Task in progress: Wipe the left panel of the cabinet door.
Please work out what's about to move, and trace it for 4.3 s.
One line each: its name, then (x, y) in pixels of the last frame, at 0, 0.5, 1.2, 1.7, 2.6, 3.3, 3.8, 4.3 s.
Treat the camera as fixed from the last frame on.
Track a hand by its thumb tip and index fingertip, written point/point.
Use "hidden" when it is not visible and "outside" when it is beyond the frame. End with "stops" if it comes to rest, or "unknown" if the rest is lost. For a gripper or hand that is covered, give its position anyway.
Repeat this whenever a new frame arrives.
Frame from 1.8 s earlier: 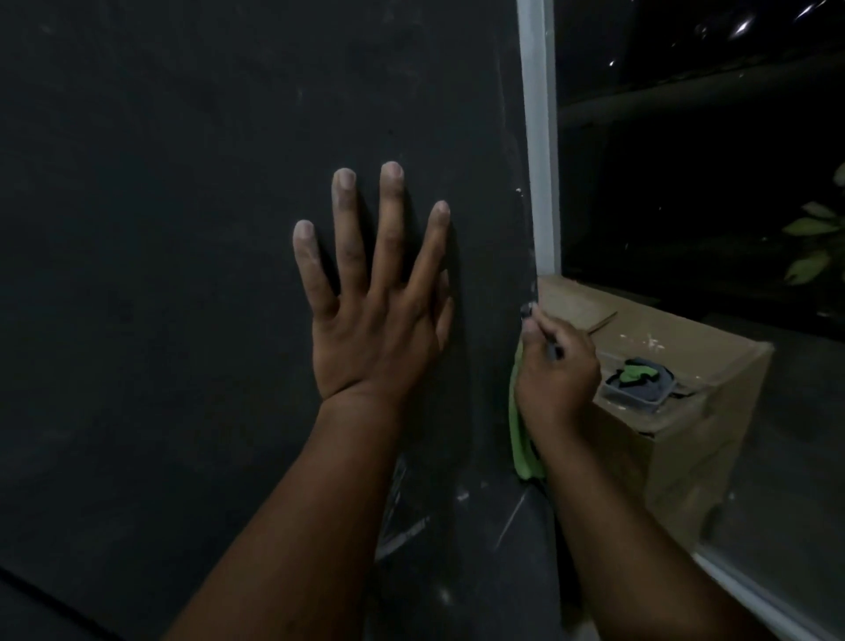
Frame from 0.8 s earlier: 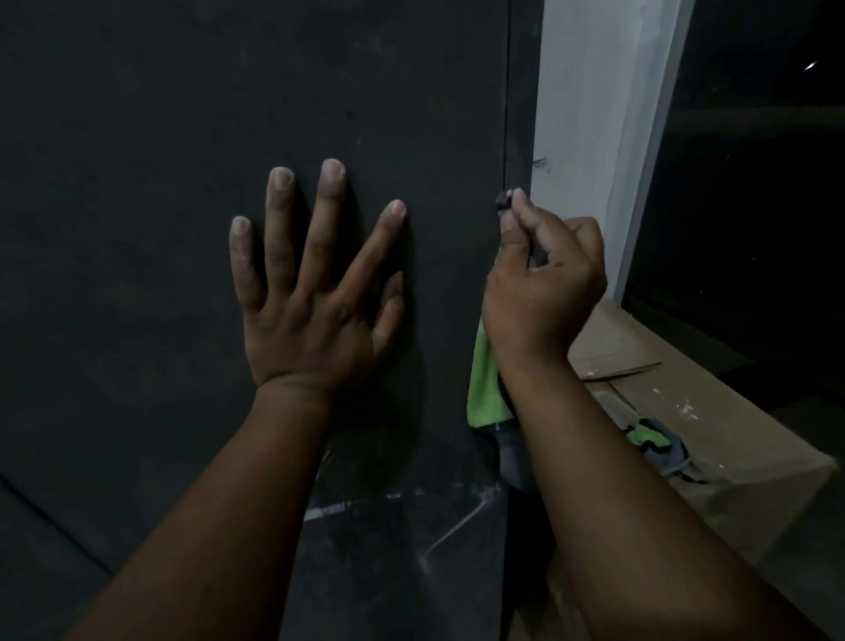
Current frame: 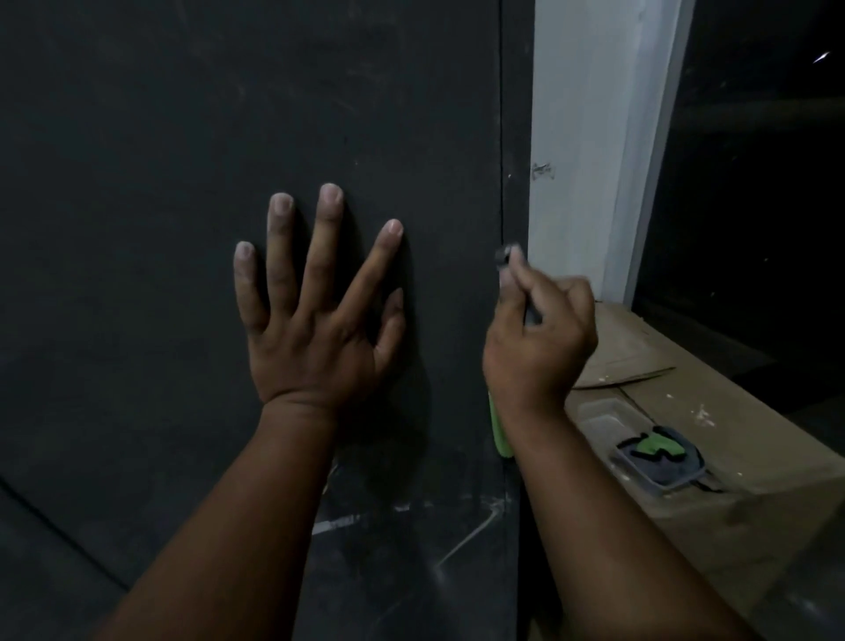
green and grey cleaning cloth: (503, 410) (513, 440) (471, 518) (455, 525) (451, 526) (478, 525) (471, 522) (407, 543)
left hand: (389, 290)/(377, 218) (387, 289)/(375, 219) (373, 294)/(363, 230) (357, 361)/(336, 303) (340, 421)/(308, 364) (353, 433)/(323, 389) (349, 445)/(323, 397) (300, 462)/(289, 417)
right hand: (510, 274)/(521, 254) (511, 318)/(517, 301) (464, 401)/(467, 387) (439, 405)/(437, 394) (445, 412)/(447, 396) (469, 427)/(473, 413) (486, 428)/(494, 410) (398, 449)/(397, 437)

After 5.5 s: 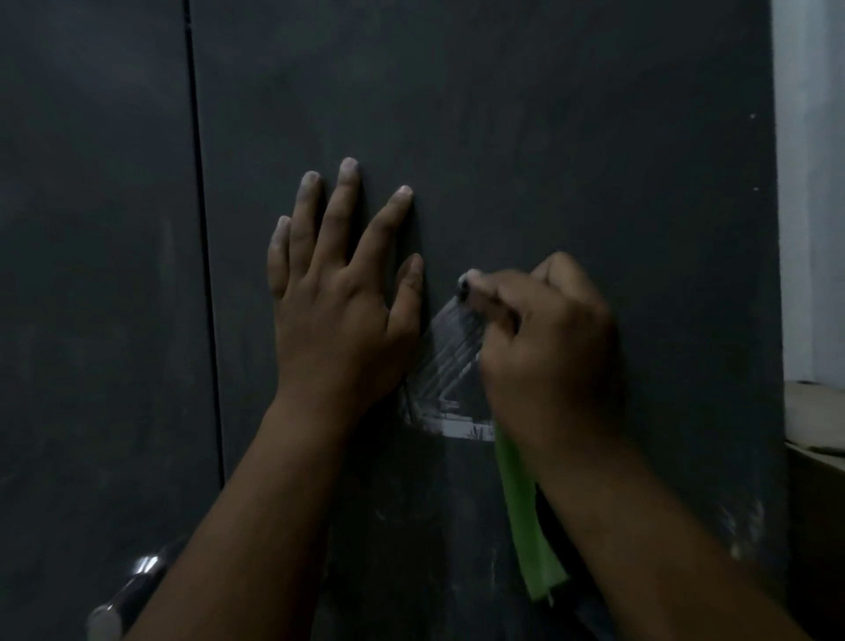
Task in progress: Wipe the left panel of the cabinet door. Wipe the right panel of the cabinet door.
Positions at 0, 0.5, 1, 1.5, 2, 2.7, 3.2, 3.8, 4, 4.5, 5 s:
green and grey cleaning cloth: (526, 502) (509, 524) (446, 590) (371, 516) (420, 495) (417, 539) (424, 559) (405, 533) (431, 558) (444, 587) (413, 562)
left hand: (413, 259)/(392, 188) (396, 283)/(378, 223) (438, 402)/(441, 374) (379, 290)/(383, 277) (418, 294)/(420, 287) (400, 394)/(408, 372) (414, 400)/(419, 375) (371, 355)/(383, 338) (421, 370)/(433, 352) (449, 389)/(455, 380) (408, 380)/(418, 358)
right hand: (480, 282)/(475, 289) (464, 300)/(455, 298) (441, 376)/(429, 362) (475, 272)/(480, 204) (478, 276)/(488, 204) (476, 291)/(493, 213) (475, 294)/(492, 216) (476, 295)/(490, 220) (477, 295)/(493, 217) (476, 296)/(491, 219) (465, 299)/(493, 215)

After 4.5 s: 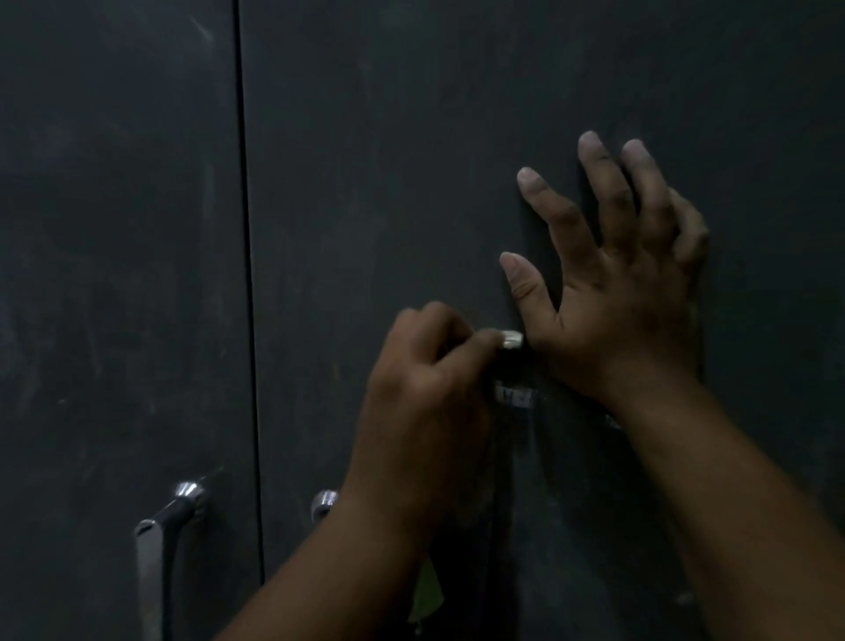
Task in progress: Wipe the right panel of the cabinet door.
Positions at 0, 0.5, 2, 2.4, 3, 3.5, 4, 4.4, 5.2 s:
green and grey cleaning cloth: (462, 542) (433, 515) (314, 469) (308, 445) (241, 445) (243, 446) (224, 440) (214, 402) (191, 373)
left hand: (482, 349)/(488, 341) (440, 337)/(452, 315) (311, 294)/(324, 270) (307, 259)/(320, 237) (213, 285)/(228, 256) (215, 274)/(221, 253) (210, 256)/(211, 237) (170, 204)/(176, 178) (163, 194)/(173, 169)
right hand: (518, 254)/(542, 170) (506, 257)/(544, 165) (408, 243)/(457, 144) (389, 246)/(443, 145) (314, 238)/(349, 135) (262, 227)/(301, 122) (257, 243)/(283, 140) (255, 229)/(278, 142) (268, 237)/(289, 157)

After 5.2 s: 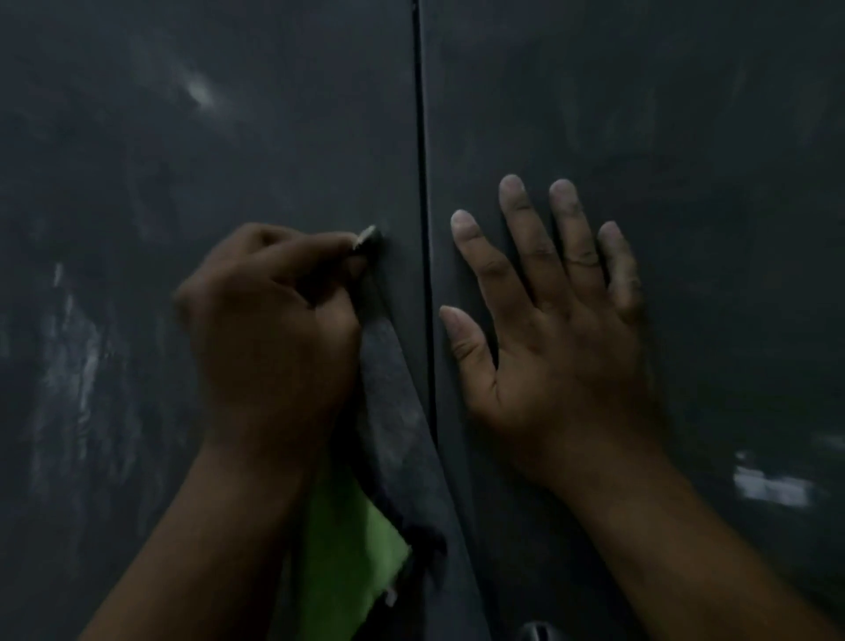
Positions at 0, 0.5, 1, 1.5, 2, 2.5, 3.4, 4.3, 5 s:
green and grey cleaning cloth: (376, 476) (390, 500) (361, 531) (340, 523) (275, 508) (171, 545) (101, 588) (53, 566) (78, 568)
left hand: (341, 261)/(354, 232) (348, 235)/(352, 211) (306, 282)/(323, 257) (269, 290)/(289, 269) (181, 289)/(190, 263) (152, 319)/(156, 289) (103, 379)/(113, 350) (54, 343)/(67, 312) (58, 363)/(75, 331)
right hand: (459, 304)/(481, 212) (457, 335)/(477, 239) (438, 333)/(453, 253) (428, 328)/(451, 247) (386, 329)/(408, 253) (237, 329)/(271, 218) (227, 331)/(264, 226) (185, 334)/(227, 231) (175, 355)/(212, 247)

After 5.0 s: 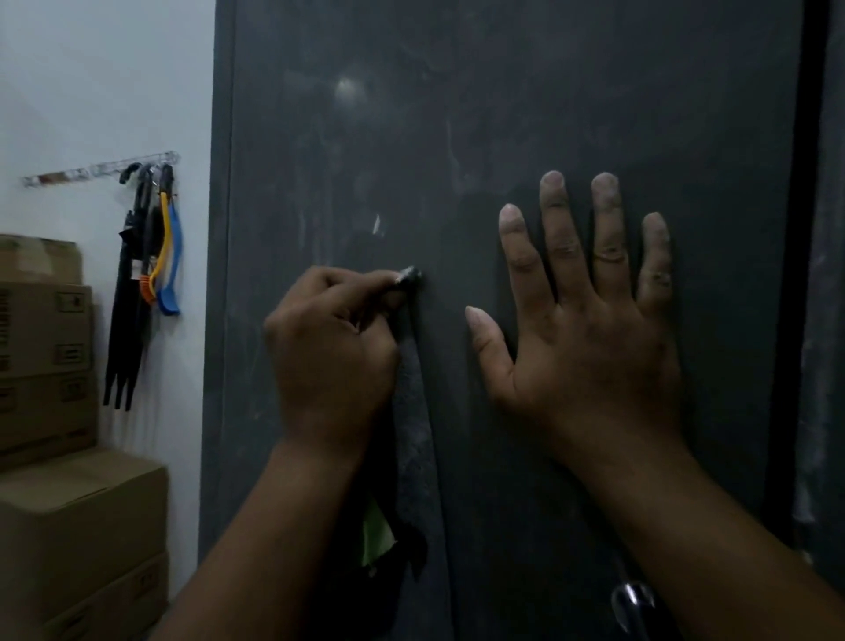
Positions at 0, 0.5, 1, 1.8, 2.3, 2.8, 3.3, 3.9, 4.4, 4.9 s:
green and grey cleaning cloth: (400, 482) (377, 458) (377, 454) (430, 449) (437, 434) (415, 400) (419, 398) (326, 427) (328, 413) (310, 399)
left hand: (377, 304)/(395, 277) (365, 255)/(369, 230) (359, 253)/(360, 230) (439, 220)/(458, 197) (429, 221)/(444, 198) (401, 174)/(408, 151) (392, 158)/(396, 132) (335, 220)/(338, 198) (306, 199)/(300, 184) (303, 176)/(295, 164)
right hand: (483, 305)/(531, 202) (489, 305)/(536, 215) (489, 314)/(533, 218) (489, 311)/(533, 218) (502, 306)/(541, 220) (501, 303)/(536, 218) (496, 305)/(534, 216) (449, 284)/(479, 187) (399, 268)/(424, 166) (388, 266)/(422, 169)

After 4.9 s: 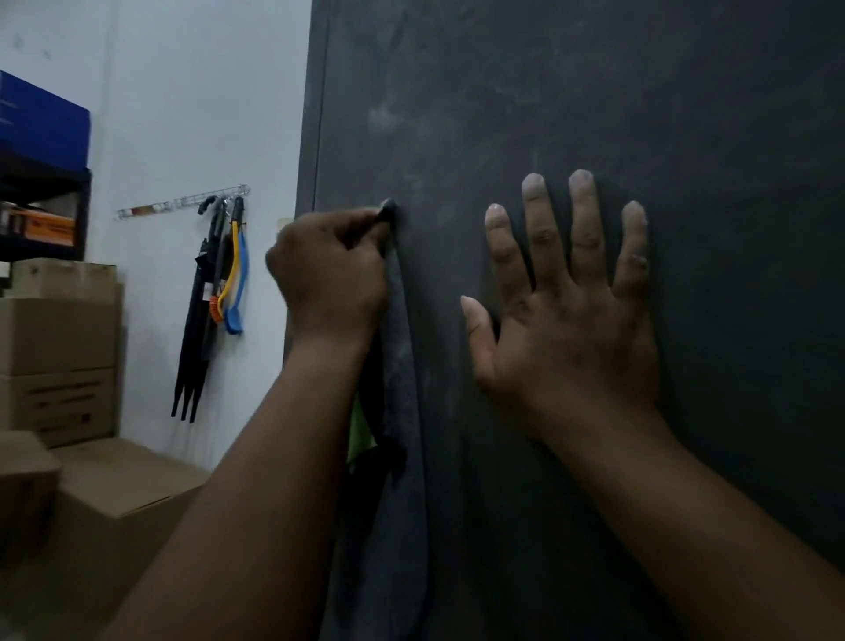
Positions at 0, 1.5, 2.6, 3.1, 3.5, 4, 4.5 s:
green and grey cleaning cloth: (385, 430) (389, 439) (329, 540) (311, 503) (326, 469) (313, 444) (330, 425)
left hand: (388, 210)/(379, 199) (390, 221)/(389, 205) (328, 354)/(322, 338) (296, 314)/(282, 299) (339, 284)/(331, 264) (328, 249)/(320, 237) (326, 231)/(316, 221)
right hand: (471, 298)/(508, 201) (473, 300)/(510, 209) (418, 324)/(442, 228) (406, 316)/(433, 226) stops

